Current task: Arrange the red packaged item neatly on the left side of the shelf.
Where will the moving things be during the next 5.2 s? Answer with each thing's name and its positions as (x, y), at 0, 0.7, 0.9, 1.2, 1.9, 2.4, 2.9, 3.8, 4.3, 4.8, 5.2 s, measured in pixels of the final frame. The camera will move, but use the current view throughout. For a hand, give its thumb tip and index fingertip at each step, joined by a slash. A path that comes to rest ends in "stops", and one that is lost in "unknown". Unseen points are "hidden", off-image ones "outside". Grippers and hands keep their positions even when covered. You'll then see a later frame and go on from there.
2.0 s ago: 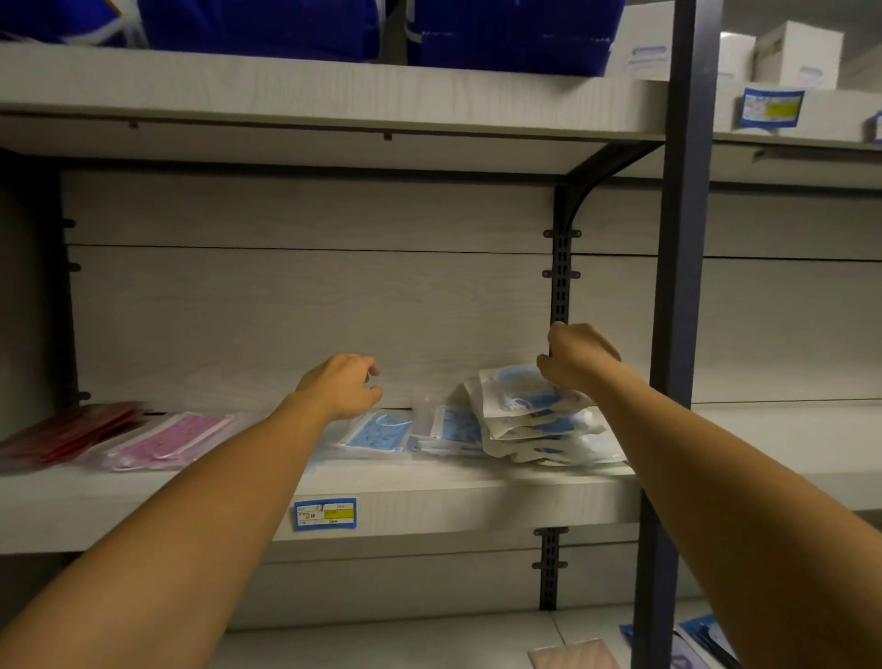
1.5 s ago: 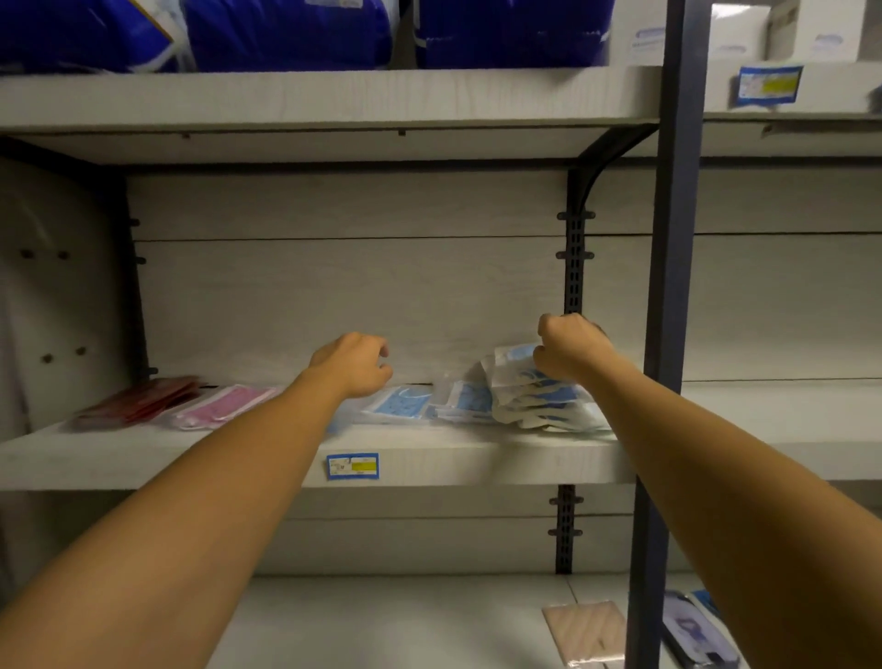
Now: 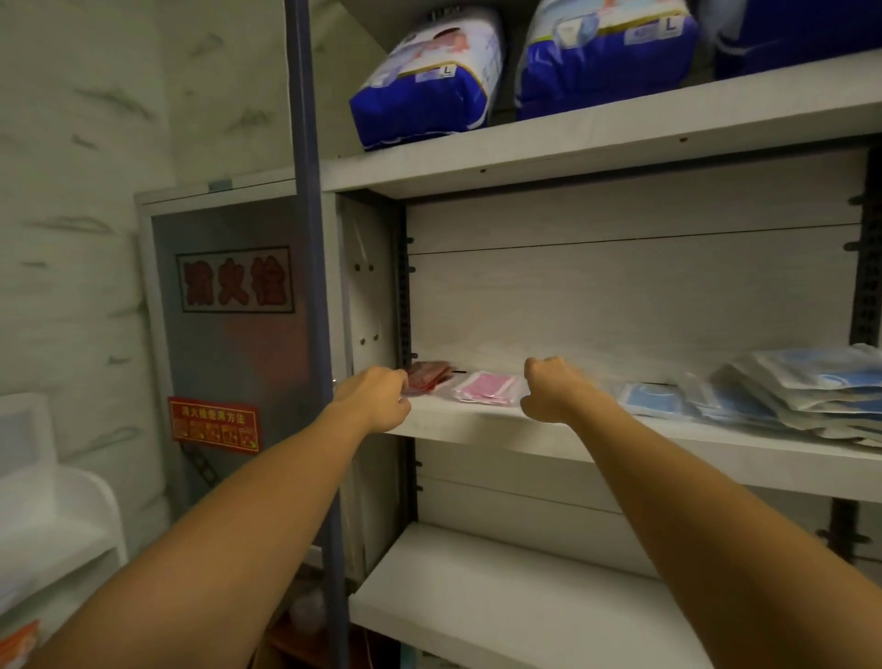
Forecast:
stack of red mask packets: (427, 375) (427, 375) (427, 375) (427, 375) (418, 378) (419, 379) (418, 374) (423, 340) stops
left hand: (403, 398)/(403, 386) (386, 385)/(387, 376) (392, 374)/(393, 366) (398, 361)/(401, 364) (402, 364)/(395, 378) (413, 369)/(408, 381) (421, 364)/(414, 357) (418, 339)/(418, 314) (418, 339)/(421, 331) (420, 331)/(414, 321) (423, 338)/(417, 324)
right hand: (529, 394)/(535, 378) (454, 381)/(457, 368) (449, 367)/(451, 354) (450, 366)/(450, 356) (439, 366)/(447, 365) (430, 366)/(446, 378) (428, 372)/(443, 375) (423, 336)/(446, 316) (421, 343)/(440, 332) (423, 343)/(441, 331) (428, 349)/(440, 334)

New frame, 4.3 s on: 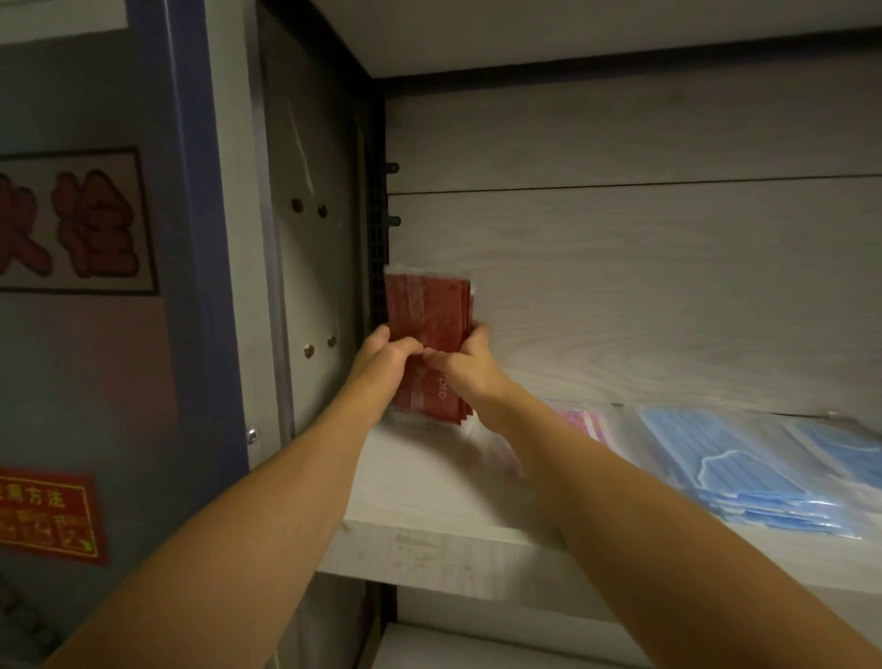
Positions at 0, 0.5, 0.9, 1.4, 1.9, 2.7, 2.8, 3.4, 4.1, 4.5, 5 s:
left hand: (420, 346)/(418, 329) (423, 330)/(407, 310) (426, 342)/(412, 316) (427, 341)/(407, 312) (413, 340)/(410, 318) (421, 335)/(415, 310) (419, 332)/(415, 308) (404, 321)/(382, 304) (409, 338)/(399, 308) (416, 337)/(404, 314) (407, 342)/(404, 325)
right hand: (425, 353)/(455, 330) (429, 353)/(456, 329) (436, 364)/(454, 334) (438, 372)/(452, 341) (424, 404)/(441, 361) (425, 374)/(432, 346) (421, 366)/(442, 341) (427, 356)/(447, 336) (442, 331)/(448, 330) (438, 343)/(448, 336) (436, 359)/(434, 341)

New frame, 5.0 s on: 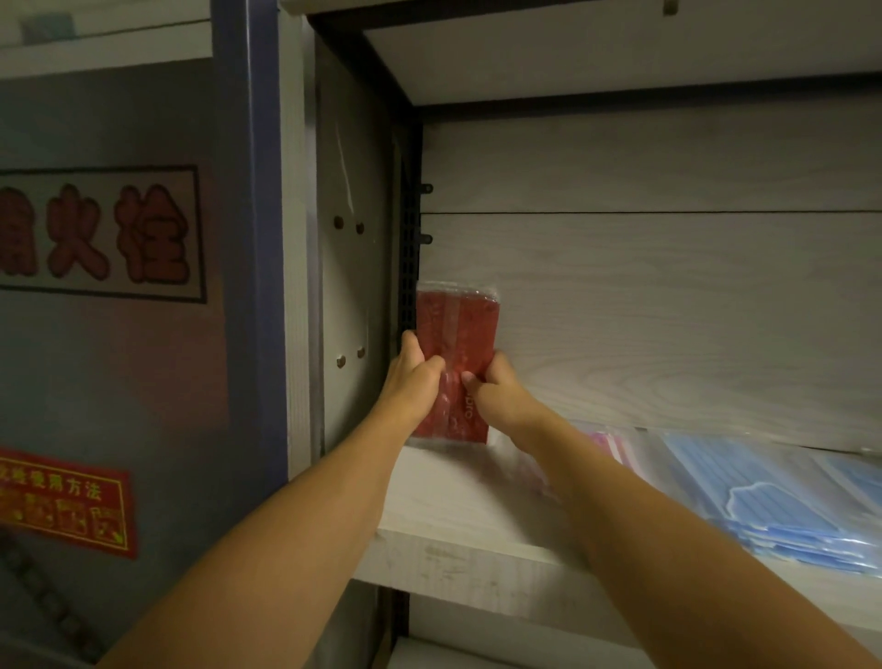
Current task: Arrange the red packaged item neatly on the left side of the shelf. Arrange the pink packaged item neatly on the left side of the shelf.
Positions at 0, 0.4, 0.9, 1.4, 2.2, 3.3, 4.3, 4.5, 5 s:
stack of red mask packets: (455, 364) (439, 402) (429, 432) (420, 429) stops
stack of pink patterned mask packets: (604, 447) (604, 447) (604, 447) (604, 447) (604, 447) (604, 447) (613, 378) (607, 362) (600, 381)
left hand: (437, 358)/(433, 342) (435, 392)/(436, 387) (436, 404)/(427, 412) (421, 382)/(386, 406) (455, 347)/(438, 344) (569, 424)/(531, 407) (590, 369)/(576, 337) (597, 337)/(580, 318) (585, 327)/(570, 306)
right hand: (464, 376)/(462, 358) (446, 396)/(451, 393) (455, 399)/(472, 406) (455, 378)/(458, 400) (561, 372)/(557, 384) (706, 446)/(715, 461) (611, 384)/(628, 379) (608, 367)/(621, 346) (609, 378)/(622, 345)

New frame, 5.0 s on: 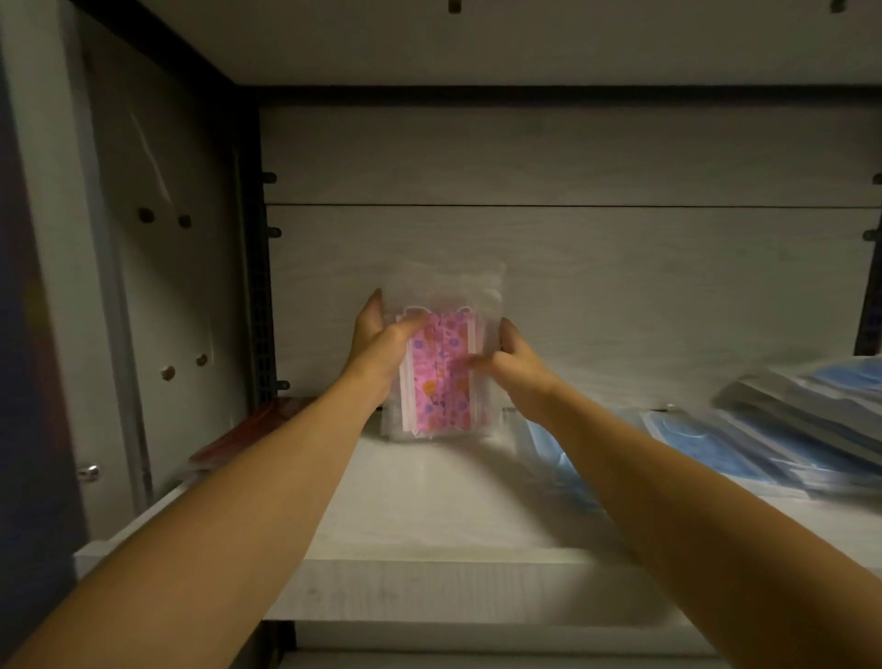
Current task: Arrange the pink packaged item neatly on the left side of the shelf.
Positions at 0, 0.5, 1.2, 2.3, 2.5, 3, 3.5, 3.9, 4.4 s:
stack of pink patterned mask packets: (442, 370) (444, 375) (445, 368) (458, 365) (471, 352) (465, 368) (460, 374) (445, 376) (447, 375)
left hand: (431, 318)/(416, 297) (440, 364)/(430, 351) (443, 347)/(428, 327) (421, 364)/(432, 351) (405, 374)/(424, 361) (397, 406)/(424, 384) (412, 391)/(428, 387) (416, 381)/(434, 354) (427, 352)/(426, 334)
right hand: (458, 365)/(471, 332) (457, 379)/(467, 348) (453, 380)/(459, 357) (467, 375)/(480, 362) (478, 365)/(487, 354) (480, 379)/(480, 359) (466, 387)/(483, 366) (452, 403)/(449, 376) (459, 374)/(470, 355)

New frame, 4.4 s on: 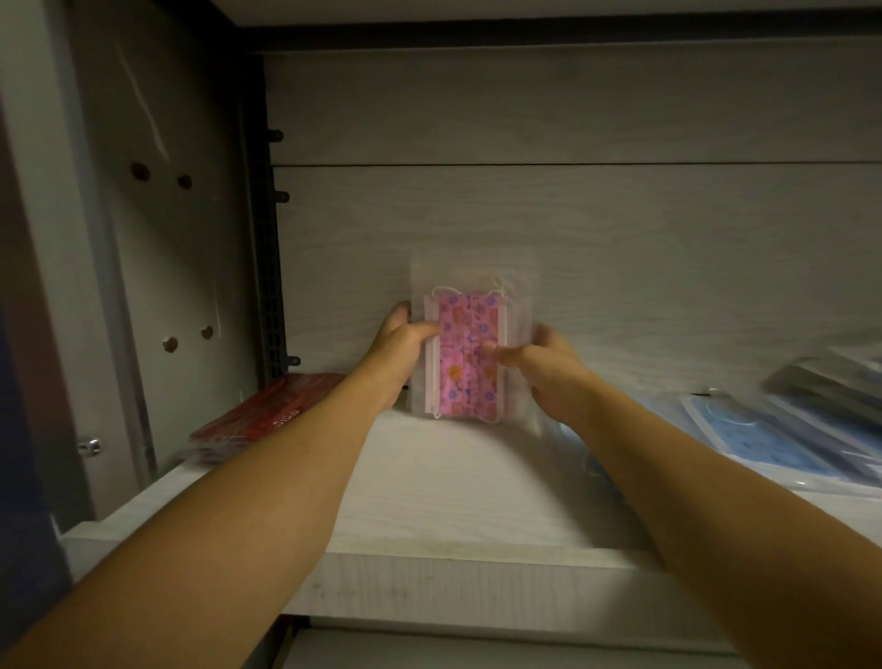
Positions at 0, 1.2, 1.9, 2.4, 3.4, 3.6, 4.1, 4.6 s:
left hand: (445, 327)/(445, 308) (451, 334)/(456, 319) (438, 335)/(436, 318) (435, 341)/(436, 327) (426, 334)/(426, 318) (425, 329)/(429, 310) (425, 336)/(424, 320) (423, 329)/(424, 328)
right hand: (480, 350)/(492, 332) (486, 327)/(490, 325) (494, 357)/(501, 339) (499, 367)/(496, 337) (492, 351)/(497, 336) (499, 347)/(500, 332) (490, 345)/(501, 339) (505, 338)/(509, 346)

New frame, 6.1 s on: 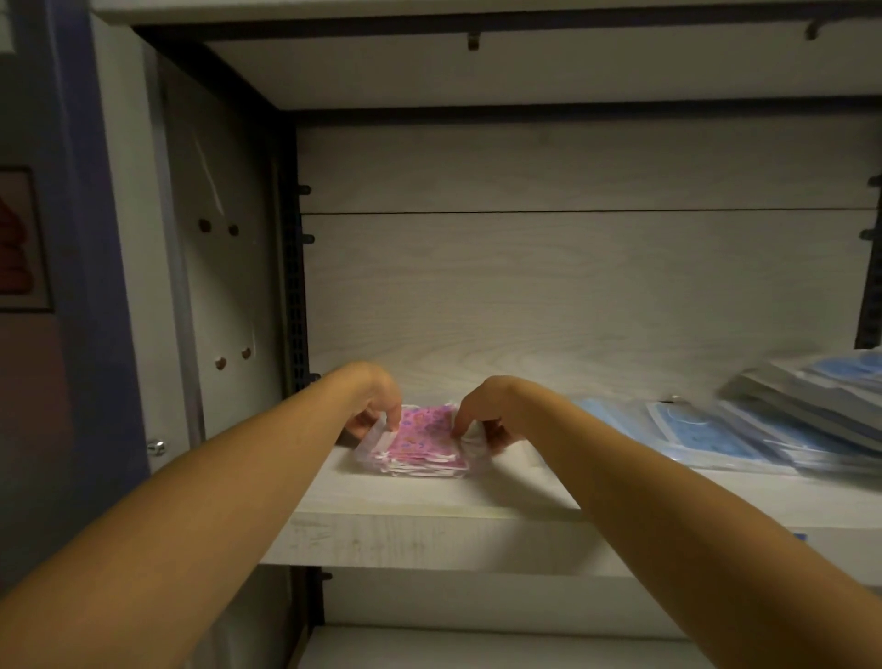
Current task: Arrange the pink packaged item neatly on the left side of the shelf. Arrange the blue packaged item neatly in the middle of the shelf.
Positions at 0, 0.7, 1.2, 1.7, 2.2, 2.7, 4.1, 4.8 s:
stack of pink patterned mask packets: (423, 440) (405, 439) stops
stack of light blue masks in clear packets: (606, 421) (606, 421) (606, 421) (606, 421) (606, 421) (606, 421) (606, 421) (598, 441)
left hand: (389, 428)/(381, 420) (364, 434)/(360, 426) (361, 424)/(358, 420) (414, 455)/(409, 443) (407, 472)/(411, 443) (413, 419)/(407, 422) (558, 423)/(547, 424) (589, 427)/(550, 420)
right hand: (462, 438)/(469, 433) (464, 420)/(475, 421) (467, 428)/(465, 415) (465, 384)/(458, 386) (447, 399)/(435, 396) (474, 388)/(470, 379) (699, 433)/(680, 415) (655, 445)/(648, 441)

